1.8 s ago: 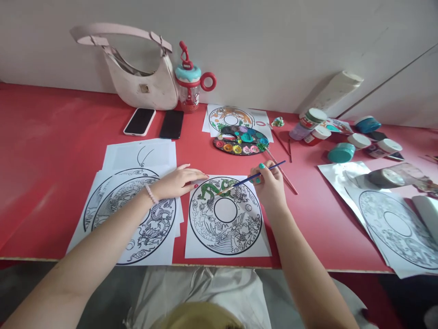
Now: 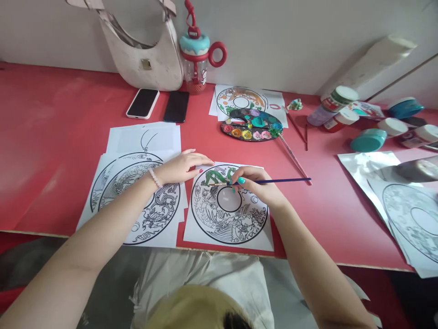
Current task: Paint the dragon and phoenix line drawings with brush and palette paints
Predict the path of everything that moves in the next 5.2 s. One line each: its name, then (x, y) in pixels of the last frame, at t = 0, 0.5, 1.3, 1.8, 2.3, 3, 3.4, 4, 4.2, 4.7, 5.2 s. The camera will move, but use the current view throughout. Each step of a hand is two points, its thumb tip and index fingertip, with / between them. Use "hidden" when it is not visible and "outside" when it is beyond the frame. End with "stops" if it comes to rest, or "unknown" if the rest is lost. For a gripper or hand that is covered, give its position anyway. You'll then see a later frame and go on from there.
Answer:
blue-handled paintbrush: (262, 182) (264, 182) (266, 184) (264, 186) (268, 186) stops
right hand: (236, 178)/(234, 185) (230, 181)/(241, 188) (235, 179)/(244, 189) stops

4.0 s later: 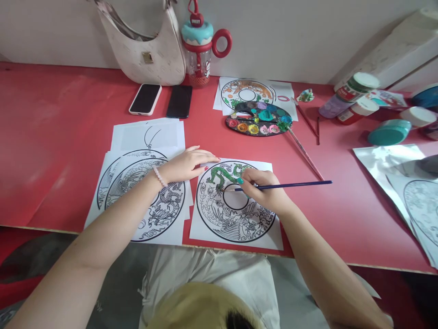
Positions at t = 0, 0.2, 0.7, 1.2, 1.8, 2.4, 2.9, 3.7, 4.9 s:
blue-handled paintbrush: (278, 186) (279, 187) (280, 186) (280, 185) (281, 185) (282, 184) (281, 184) (273, 184) (303, 148)
right hand: (240, 180)/(254, 191) (243, 178)/(254, 189) (244, 177)/(254, 187) (242, 176)/(254, 187) (243, 174)/(254, 185) (245, 173)/(255, 184) (244, 172)/(254, 183) (241, 172)/(250, 183) (303, 140)/(300, 143)

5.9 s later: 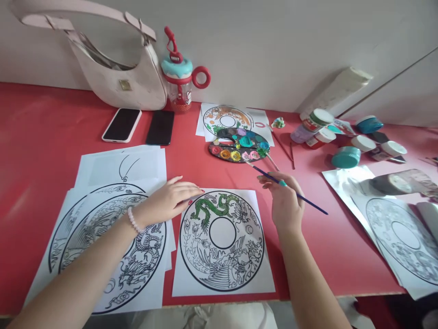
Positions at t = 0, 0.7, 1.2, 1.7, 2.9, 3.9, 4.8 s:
blue-handled paintbrush: (286, 187) (246, 214) (248, 215) (249, 215) (252, 217) (250, 219) (248, 220)
right hand: (276, 184)/(269, 179) (237, 213)/(234, 210) (236, 213)/(235, 211) (234, 211)/(235, 211) (237, 210)/(236, 210) (235, 211)/(235, 213) (233, 211)/(233, 213)

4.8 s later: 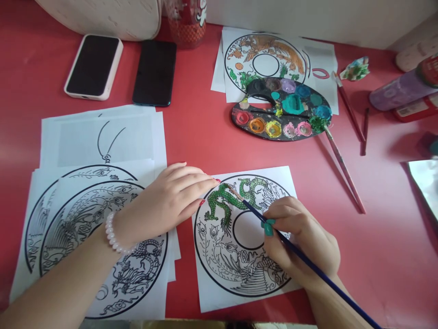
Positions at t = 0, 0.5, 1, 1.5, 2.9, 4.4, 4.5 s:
blue-handled paintbrush: (303, 258) (303, 259) (302, 261) (306, 262) (316, 260) stops
right hand: (267, 224)/(274, 238) (267, 226)/(272, 241) (265, 227)/(271, 240) (267, 230)/(272, 242) (279, 230)/(291, 246) (280, 233)/(292, 247) (280, 235)/(292, 248)

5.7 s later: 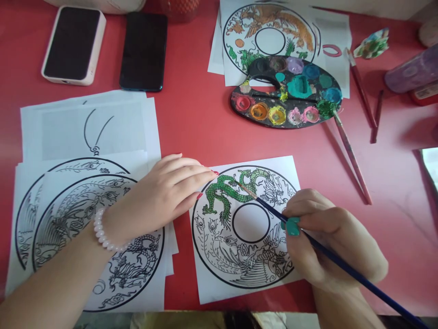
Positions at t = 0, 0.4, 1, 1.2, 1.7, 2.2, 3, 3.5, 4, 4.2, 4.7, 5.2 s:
blue-handled paintbrush: (331, 257) (328, 258) (331, 257) (330, 258) (323, 256) (320, 252) (370, 280) (371, 169) (368, 159) (370, 159) (377, 173) (356, 174)
right hand: (285, 226)/(299, 241) (286, 229)/(299, 244) (286, 229)/(298, 242) (287, 231)/(301, 246) (282, 225)/(296, 243) (279, 221)/(291, 235) (291, 223)/(310, 240) (355, 153)/(358, 151) (356, 148)/(357, 145) (360, 150)/(360, 148) (365, 155)/(363, 149) (348, 156)/(352, 139)

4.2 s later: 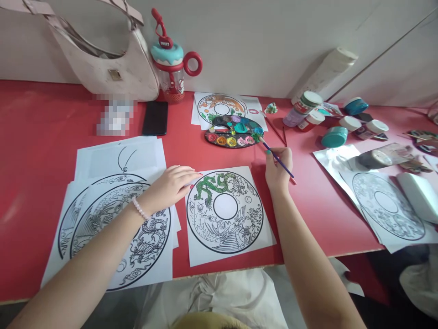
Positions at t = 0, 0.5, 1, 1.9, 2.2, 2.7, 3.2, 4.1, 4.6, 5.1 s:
blue-handled paintbrush: (276, 156) (278, 161) (270, 163) (271, 181) (279, 183) (280, 189) (275, 188) (275, 190) stops
line drawing sheet with green dragon: (225, 208) (225, 208) (225, 208) (220, 200) (219, 205) stops
left hand: (191, 184)/(204, 177) (191, 184)/(203, 177) (190, 184)/(203, 177) (186, 179)/(197, 171) stops
right hand: (270, 153)/(270, 152) (270, 154)/(270, 152) (263, 155)/(263, 148) (262, 171)/(257, 163) (264, 171)/(265, 167) (252, 185)/(262, 189) (250, 186)/(259, 188) stops

